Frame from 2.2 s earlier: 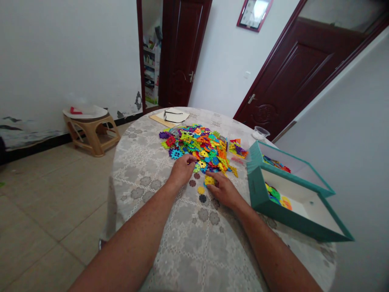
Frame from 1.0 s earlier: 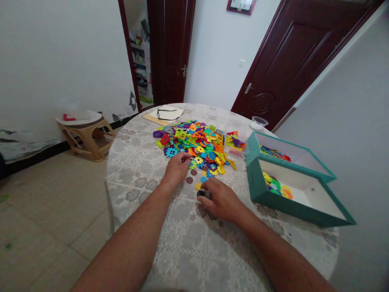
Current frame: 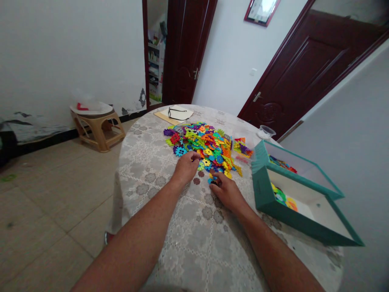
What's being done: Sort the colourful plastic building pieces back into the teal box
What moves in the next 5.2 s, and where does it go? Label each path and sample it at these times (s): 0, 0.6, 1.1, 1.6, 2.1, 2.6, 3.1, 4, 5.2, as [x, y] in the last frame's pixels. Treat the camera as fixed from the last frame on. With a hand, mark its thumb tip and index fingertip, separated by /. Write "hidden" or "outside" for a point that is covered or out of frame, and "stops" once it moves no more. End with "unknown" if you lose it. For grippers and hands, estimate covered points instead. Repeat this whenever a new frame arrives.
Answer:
small blue disc: [210, 181] [212, 182] [273, 174] hidden hidden hidden hidden hidden hidden
left hand: [198, 161]/[202, 158] [196, 160]/[200, 157] [193, 157]/[196, 154] [194, 161]/[196, 152] [192, 158]/[192, 149] [192, 157]/[192, 149] [194, 159]/[195, 151] [218, 172]/[210, 171] [210, 167]/[208, 168]
right hand: [213, 185]/[211, 178] [213, 185]/[212, 183] [276, 178]/[271, 172] [222, 181]/[219, 177] [202, 176]/[203, 176] [199, 185]/[195, 182] [197, 183]/[199, 181] [238, 182]/[233, 174] [227, 163]/[227, 163]

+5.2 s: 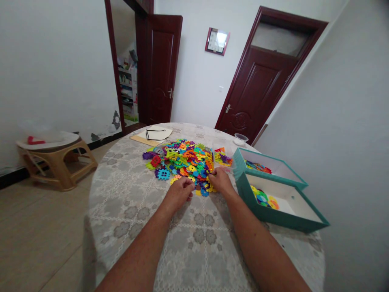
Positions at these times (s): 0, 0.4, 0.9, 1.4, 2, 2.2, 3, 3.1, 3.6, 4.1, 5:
yellow triangle piece: [212, 173] [212, 173] [228, 152] hidden hidden hidden hidden hidden hidden hidden hidden
bunch of orange pieces: hidden hidden hidden hidden [202, 202] [202, 202] [207, 210] [204, 208] [205, 210] [220, 156] hidden
left hand: [196, 186]/[194, 187] [195, 185]/[194, 187] [193, 185]/[192, 187] [194, 186]/[193, 187] [195, 194]/[196, 191] [197, 197]/[198, 192] [196, 197]/[200, 194] [195, 197]/[200, 193] [193, 196]/[193, 190] [195, 196]/[189, 191] [190, 196]/[189, 192]
right hand: [212, 177]/[212, 176] [210, 177]/[210, 176] [227, 153]/[228, 148] unknown

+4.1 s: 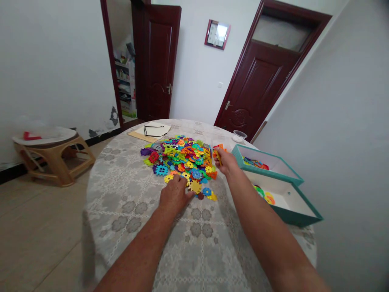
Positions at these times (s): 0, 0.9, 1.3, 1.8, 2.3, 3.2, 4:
orange triangle piece: [212, 175] [211, 176] [211, 180] [219, 155] hidden hidden hidden
left hand: [192, 191]/[187, 186] [188, 191]/[186, 187] [187, 191]/[186, 185] [182, 188]/[188, 183] [190, 183]/[193, 178] [196, 193]/[200, 187] [186, 179]/[188, 178]
right hand: [215, 147]/[217, 152] [214, 179]/[213, 175] [213, 181]/[212, 178] [222, 161]/[220, 153] [201, 190]/[197, 183] [235, 177]/[229, 172] [199, 194]/[198, 192]

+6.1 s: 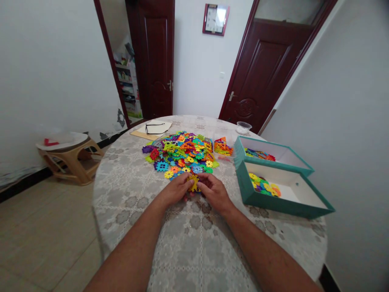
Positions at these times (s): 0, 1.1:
purple and yellow gear: [194, 184] [248, 146]
left hand: [197, 181]/[195, 184] [166, 167]/[166, 161]
right hand: [197, 184]/[197, 177] [249, 150]/[247, 140]

